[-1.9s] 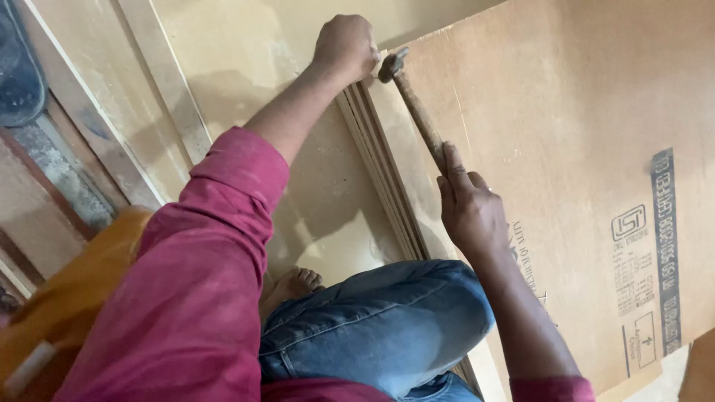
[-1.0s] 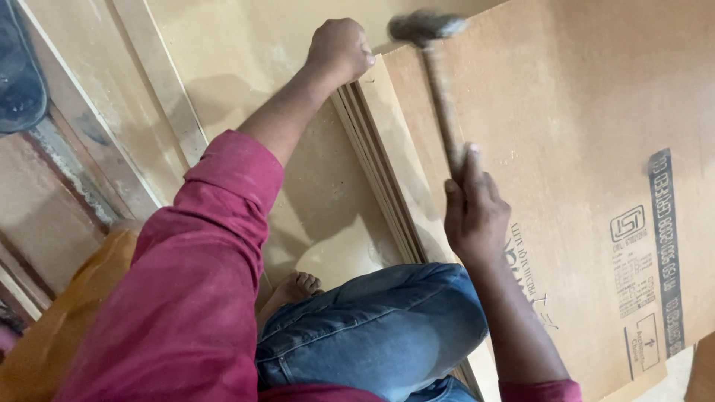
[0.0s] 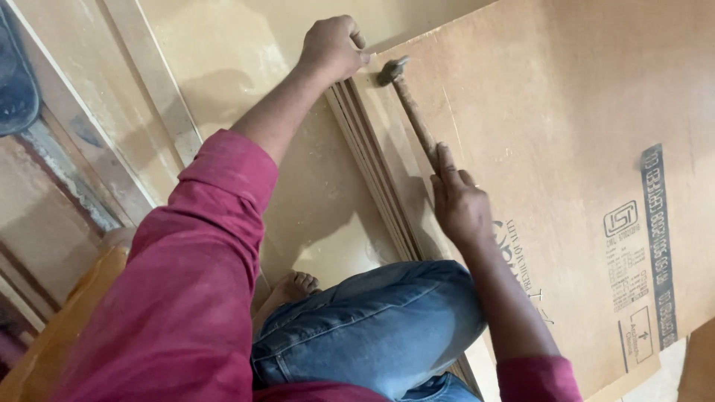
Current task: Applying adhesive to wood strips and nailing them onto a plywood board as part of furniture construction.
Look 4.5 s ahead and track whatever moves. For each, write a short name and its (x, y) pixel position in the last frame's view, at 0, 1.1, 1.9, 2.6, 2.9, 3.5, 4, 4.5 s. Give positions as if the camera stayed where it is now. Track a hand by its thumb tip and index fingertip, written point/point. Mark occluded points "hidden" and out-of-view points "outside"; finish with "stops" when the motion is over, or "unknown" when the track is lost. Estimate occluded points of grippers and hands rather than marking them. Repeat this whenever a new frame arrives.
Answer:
wooden-handled hammer: (421, 128) (417, 128) (537, 387) (531, 387) (530, 390) (538, 355) (452, 253) (444, 221)
left hand: (369, 58)/(358, 47) (361, 56)/(349, 45) (419, 213)/(435, 213) (520, 317)/(518, 318) (515, 312)/(520, 311) (386, 144)/(388, 139) (402, 146)/(399, 147) (403, 149)/(397, 146)
right hand: (435, 178)/(445, 143) (434, 176)/(440, 141) (507, 392)/(514, 401) (498, 388)/(507, 399) (501, 389)/outside (506, 367)/(509, 382) (449, 285)/(458, 262) (450, 262)/(465, 223)

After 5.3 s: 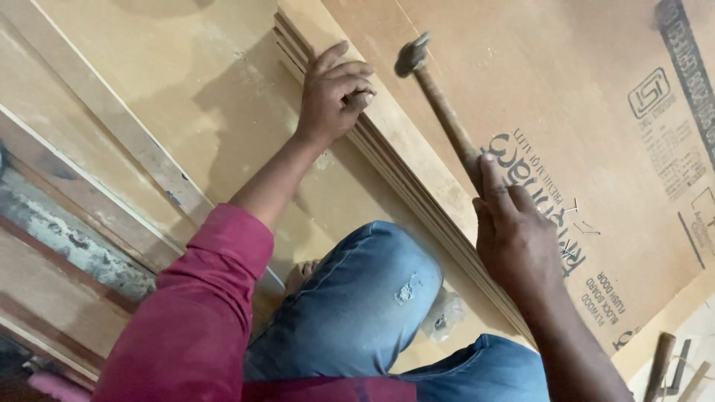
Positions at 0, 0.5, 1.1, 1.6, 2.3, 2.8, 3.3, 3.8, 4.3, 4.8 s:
wooden-handled hammer: (465, 145) (501, 186) (446, 159) (436, 138) (565, 140) (425, 151) (432, 152) (432, 157) (602, 282) (697, 376)
left hand: (373, 97)/(364, 94) (417, 171)/(442, 152) (417, 167)/(438, 155) (417, 167)/(432, 160) (414, 161)/(437, 154) (417, 163)/(438, 153) (415, 167)/(439, 156) (417, 168)/(440, 154) (512, 192)/(526, 173) (554, 234)/(550, 231)
right hand: (475, 201)/(483, 155) (501, 236)/(521, 198) (461, 211)/(466, 168) (468, 192)/(478, 149) (490, 191)/(499, 162) (459, 202)/(466, 163) (450, 212)/(459, 174) (442, 209)/(456, 170) (570, 320)/(605, 297) (639, 395)/(663, 383)

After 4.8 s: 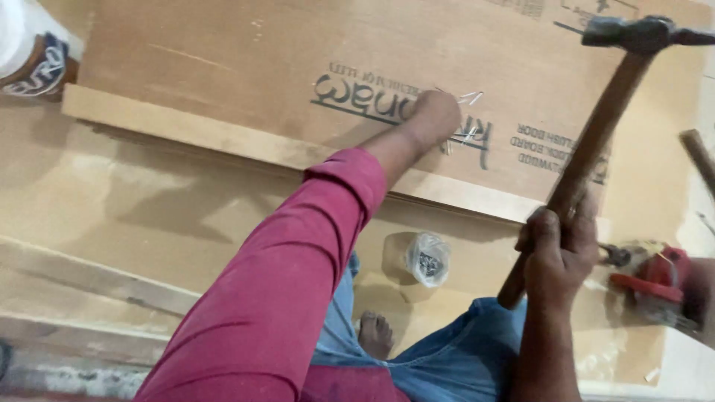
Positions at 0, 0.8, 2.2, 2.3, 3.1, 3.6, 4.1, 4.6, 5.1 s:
wooden-handled hammer: (584, 159) (424, 206) (346, 169) (367, 163) (365, 181) (359, 148) (383, 170) (350, 181) (367, 178)
left hand: (446, 122)/(444, 122) (300, 151)/(295, 152) (290, 151)/(283, 151) (293, 156)/(287, 148) (376, 180)/(378, 158) (371, 182)/(373, 157) stops
right hand: (548, 213)/(567, 187) (430, 248)/(432, 205) (384, 214)/(370, 170) (400, 215)/(392, 170) (400, 230)/(387, 187) (388, 206)/(386, 169) (399, 215)/(400, 190) (389, 225)/(373, 188) (395, 224)/(393, 189)

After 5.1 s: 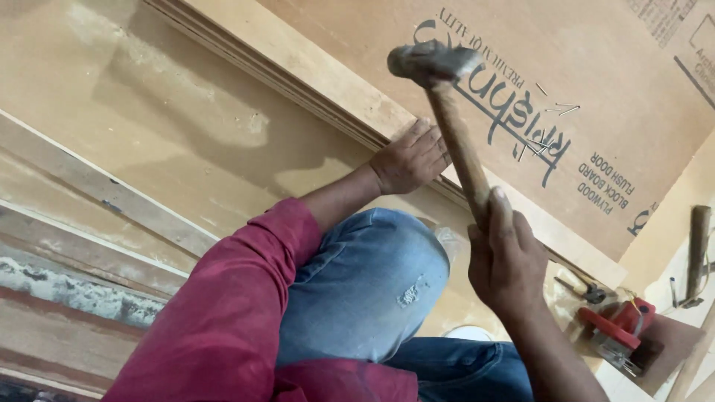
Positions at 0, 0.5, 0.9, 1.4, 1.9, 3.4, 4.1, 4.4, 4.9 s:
wooden-handled hammer: (466, 165) (428, 165) (580, 213) (521, 199) (572, 206) (546, 271) (512, 270) (515, 259) (527, 277)
small steel nail: hidden hidden hidden hidden hidden (469, 162) (483, 172) stops
left hand: (446, 165)/(457, 141) (445, 166)/(459, 143) (440, 181)/(463, 141) (462, 175)/(484, 156) (469, 191)/(487, 157) (474, 164)/(479, 164) (493, 175)/(493, 173) stops
right hand: (475, 226)/(501, 190) (443, 220)/(451, 177) (555, 265)/(601, 230) (505, 242)/(543, 228) (558, 266)/(597, 226) (509, 302)/(508, 292) (493, 293)/(486, 299) (502, 288)/(497, 291) (502, 294)/(493, 297)

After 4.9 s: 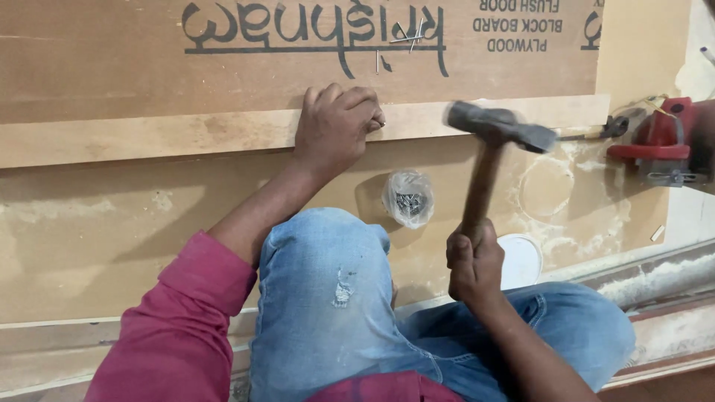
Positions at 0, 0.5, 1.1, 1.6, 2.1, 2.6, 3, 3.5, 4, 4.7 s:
wooden-handled hammer: (479, 199) (441, 192) (452, 187) (429, 194) (435, 187) (559, 216) (557, 207) (499, 221) (425, 181) (434, 175)
left hand: (376, 122)/(374, 123) (372, 124)/(374, 125) (368, 146)/(357, 100) (370, 144)/(358, 96) (366, 144)/(353, 97) (363, 146)/(352, 99) (354, 141)/(353, 102) (348, 130)/(352, 103) (352, 130)/(352, 104) (359, 141)/(355, 104)
right hand: (460, 234)/(460, 237) (440, 221)/(447, 230) (450, 217)/(452, 228) (430, 224)/(437, 228) (431, 223)/(440, 226) (478, 244)/(473, 238) (469, 238)/(470, 234) (471, 257)/(471, 241) (429, 227)/(449, 221) (436, 222)/(455, 221)

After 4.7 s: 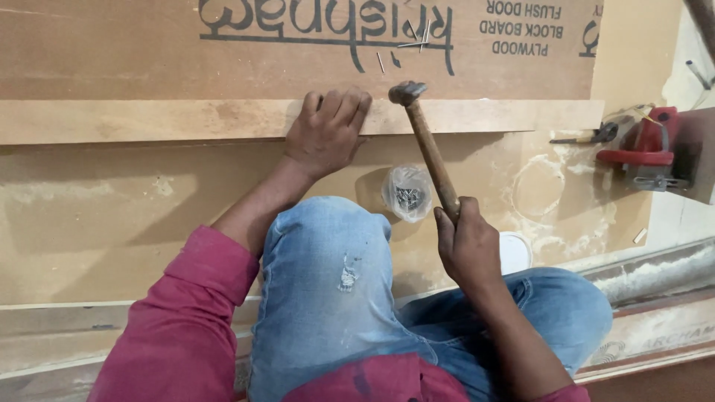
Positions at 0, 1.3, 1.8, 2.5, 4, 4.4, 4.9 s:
wooden-handled hammer: (436, 168) (714, 179) (572, 205) (531, 200) (531, 192) (580, 187) (532, 210)
small steel nail: hidden hidden (508, 97) (499, 101) (497, 107) (501, 111) hidden
left hand: (366, 132)/(364, 94) outside (512, 96)/(521, 91) (506, 95)/(507, 99) (506, 105)/(507, 104) (480, 125)/(490, 81) (559, 108)/(569, 58)
right hand: (436, 213)/(455, 213) (666, 216)/(653, 223) (558, 227)/(552, 239) (525, 224)/(521, 233) (525, 214)/(526, 222) (551, 200)/(556, 213) (513, 211)/(511, 225)

